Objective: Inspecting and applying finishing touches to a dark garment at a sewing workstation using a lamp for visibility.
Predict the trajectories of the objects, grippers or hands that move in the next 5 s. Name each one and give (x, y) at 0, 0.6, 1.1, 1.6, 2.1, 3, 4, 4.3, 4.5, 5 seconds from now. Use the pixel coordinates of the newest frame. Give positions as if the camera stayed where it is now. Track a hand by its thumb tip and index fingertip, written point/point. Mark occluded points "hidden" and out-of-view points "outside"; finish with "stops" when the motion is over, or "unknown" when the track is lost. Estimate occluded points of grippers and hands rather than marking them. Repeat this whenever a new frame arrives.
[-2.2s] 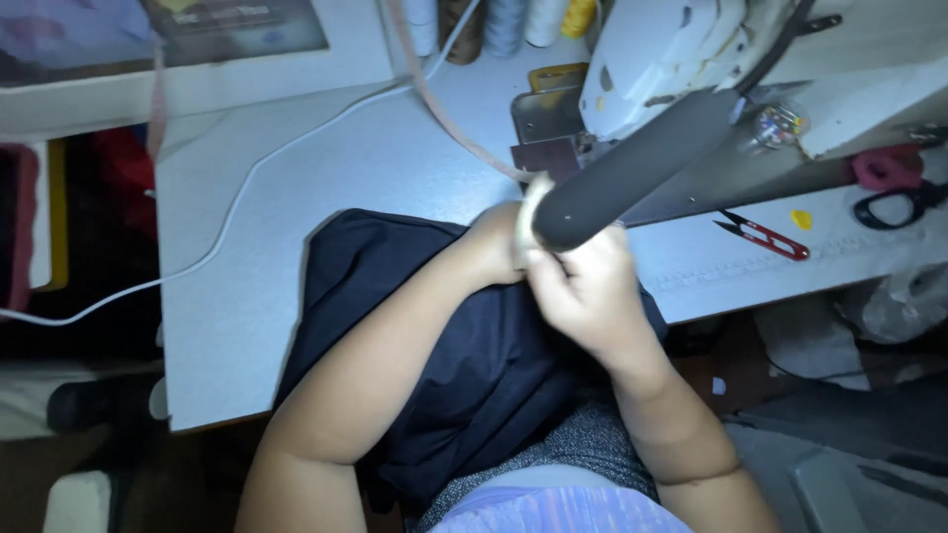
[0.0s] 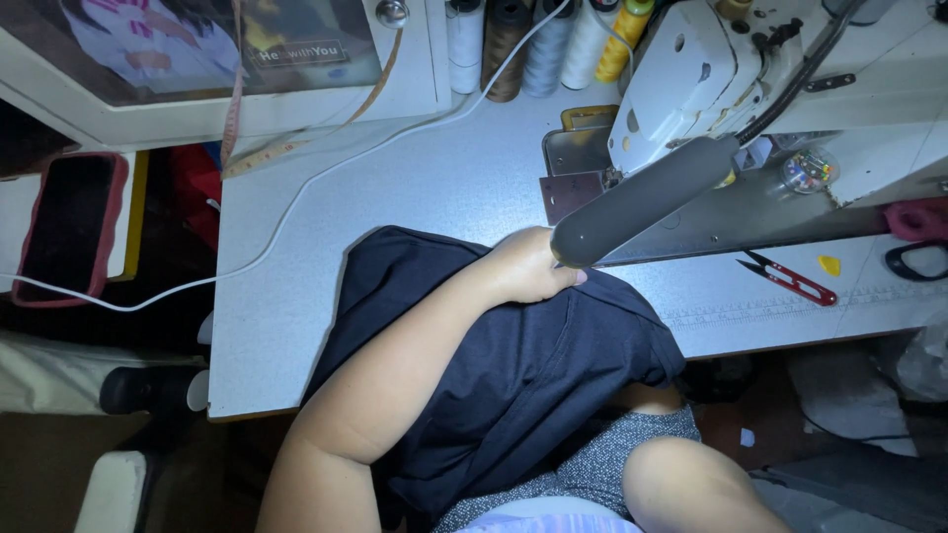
dark navy garment: (496, 370) (493, 369) (495, 372) (488, 371) (485, 381) (469, 371) (494, 362) (494, 364) (496, 361) (488, 365)
pink measuring tape: (353, 121) (353, 121) (353, 121) (353, 121) (353, 121) (353, 121) (495, 74) (484, 92) (485, 91) (471, 99)
left hand: (576, 276)/(584, 261) (584, 276)/(584, 261) (592, 277)/(587, 261) (587, 277)/(587, 262) (588, 277)/(586, 256) (582, 265)/(583, 267) (588, 267)/(600, 257) (598, 267)/(589, 266) (590, 271)/(593, 262) (585, 268)/(595, 260)

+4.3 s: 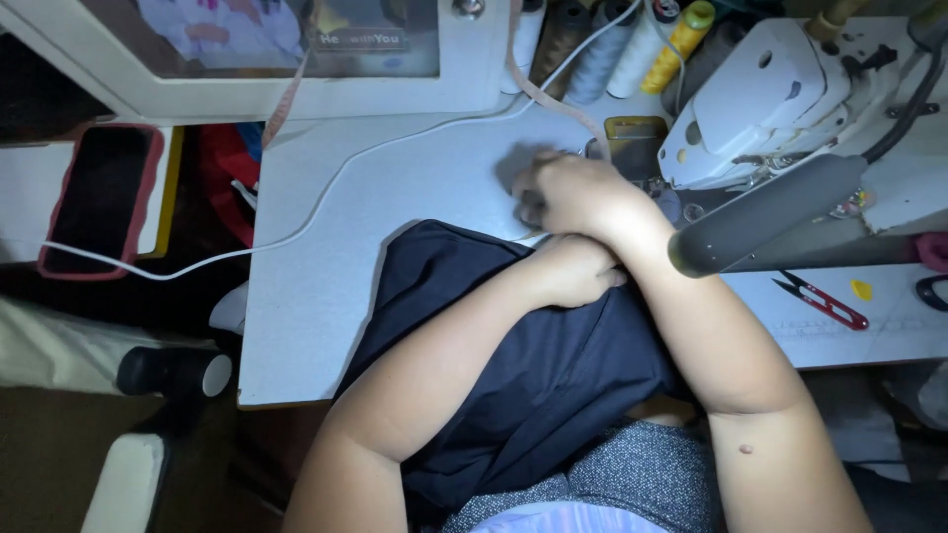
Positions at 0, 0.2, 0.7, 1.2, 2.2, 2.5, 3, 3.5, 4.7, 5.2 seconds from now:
pink measuring tape: (533, 92) (532, 92) (514, 99) (557, 121) (512, 126) (511, 127) (510, 130) (506, 127) (494, 121) (534, 95)
left hand: (632, 276)/(620, 275) (625, 280)/(626, 271) (621, 277)/(629, 269) (625, 262)/(625, 258) (623, 252)/(636, 248) (623, 262)/(636, 255) (620, 261)/(632, 255) (623, 255)/(633, 255) (625, 282)/(631, 261) (621, 277)/(628, 257)
right hand: (533, 204)/(529, 190) (578, 219)/(558, 207) (578, 216)/(579, 215) (666, 266)/(658, 264) (651, 264)/(657, 253) (645, 271)/(651, 254) (644, 272)/(650, 257) (649, 267)/(655, 256) (650, 270)/(640, 267) (432, 243)/(429, 227)

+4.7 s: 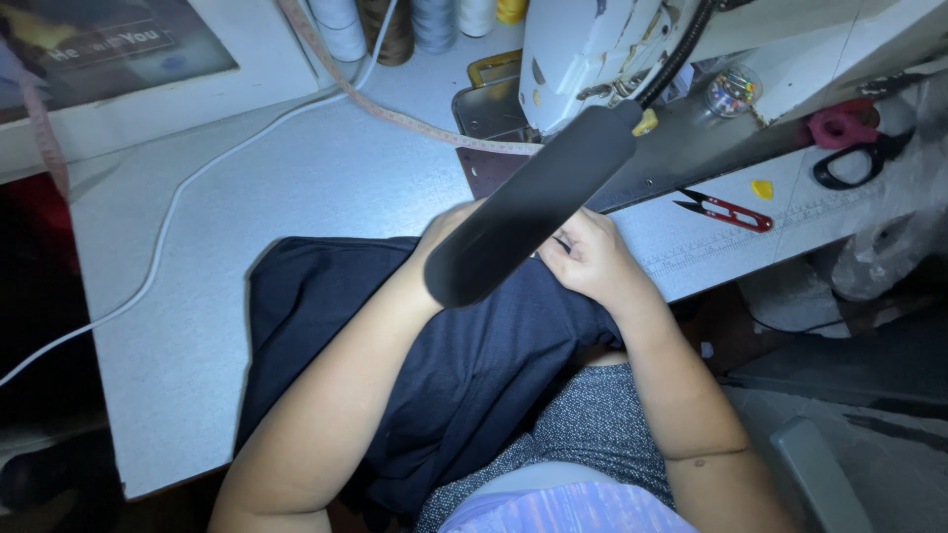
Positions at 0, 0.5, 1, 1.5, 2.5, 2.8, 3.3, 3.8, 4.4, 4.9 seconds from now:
dark navy garment: (430, 373) (429, 365) (421, 369) (425, 401) outside (441, 305) (460, 294) (446, 315) (386, 377) (380, 315)
pink measuring tape: (358, 98) (362, 64) (279, 70) stops
left hand: (523, 255)/(527, 228) (520, 248)/(525, 223) (530, 257)/(526, 236) (491, 284)/(481, 269) (310, 392)/(261, 422) (508, 178)/(480, 118) (521, 174)/(504, 119) (310, 493)/(184, 514) outside (377, 152)/(352, 130)
right hand: (550, 233)/(538, 232) (265, 286)/(255, 269) (494, 253)/(488, 215) (538, 283)/(532, 271) (539, 434)/(538, 412) (557, 224)/(560, 216) (567, 202)/(554, 182) (566, 205)/(547, 183) (568, 206)/(555, 180) (563, 222)/(560, 188)

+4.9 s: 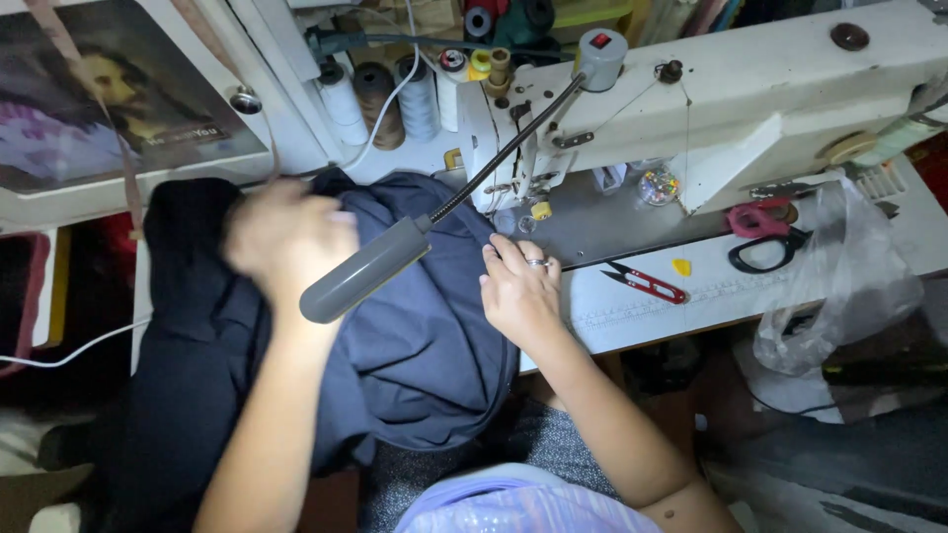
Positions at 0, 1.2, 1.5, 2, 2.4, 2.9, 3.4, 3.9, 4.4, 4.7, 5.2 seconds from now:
dark navy garment: (318, 341) (287, 319) stops
left hand: (328, 220)/(312, 203) (471, 231)/(482, 218) (482, 241)/(480, 212) (487, 238)/(485, 202) (488, 238)/(482, 198) (485, 261)/(477, 203) (484, 254)/(476, 200) (495, 232)/(485, 200) (482, 225)/(483, 196) (488, 241)/(487, 202) (490, 239)/(487, 202)

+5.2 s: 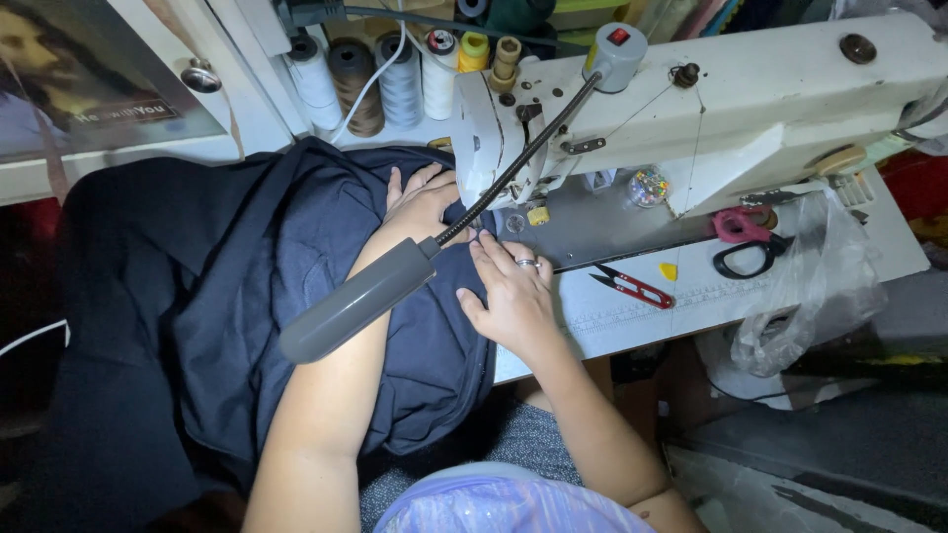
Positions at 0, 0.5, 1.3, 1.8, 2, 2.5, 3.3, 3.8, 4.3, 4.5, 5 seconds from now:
right hand: (464, 293)/(475, 247) (466, 290)/(474, 252) (468, 291)/(475, 250) (468, 292)/(474, 252) (467, 290)/(474, 250) (593, 294)/(580, 263) (599, 319)/(584, 267) (525, 378)/(522, 372) (520, 374)/(519, 377) (514, 379)/(512, 377) (505, 395)/(490, 360)

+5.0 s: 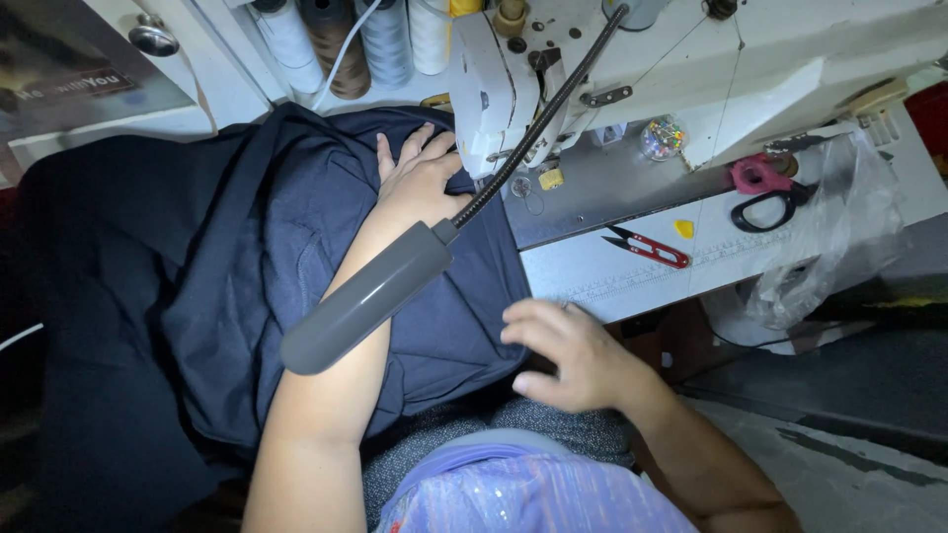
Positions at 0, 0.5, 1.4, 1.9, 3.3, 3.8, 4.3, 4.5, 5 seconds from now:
dark navy garment: (252, 293) (251, 293) (254, 302) (251, 296) (251, 295) (253, 293) (256, 295) (255, 295) (312, 253)
left hand: (472, 197)/(465, 165) (473, 193)/(472, 157) (476, 211)/(458, 196) (499, 263)/(494, 223) stops
right hand: (520, 376)/(502, 340) (535, 320)/(523, 321) (533, 339)/(524, 335) (492, 175)/(501, 163) unknown

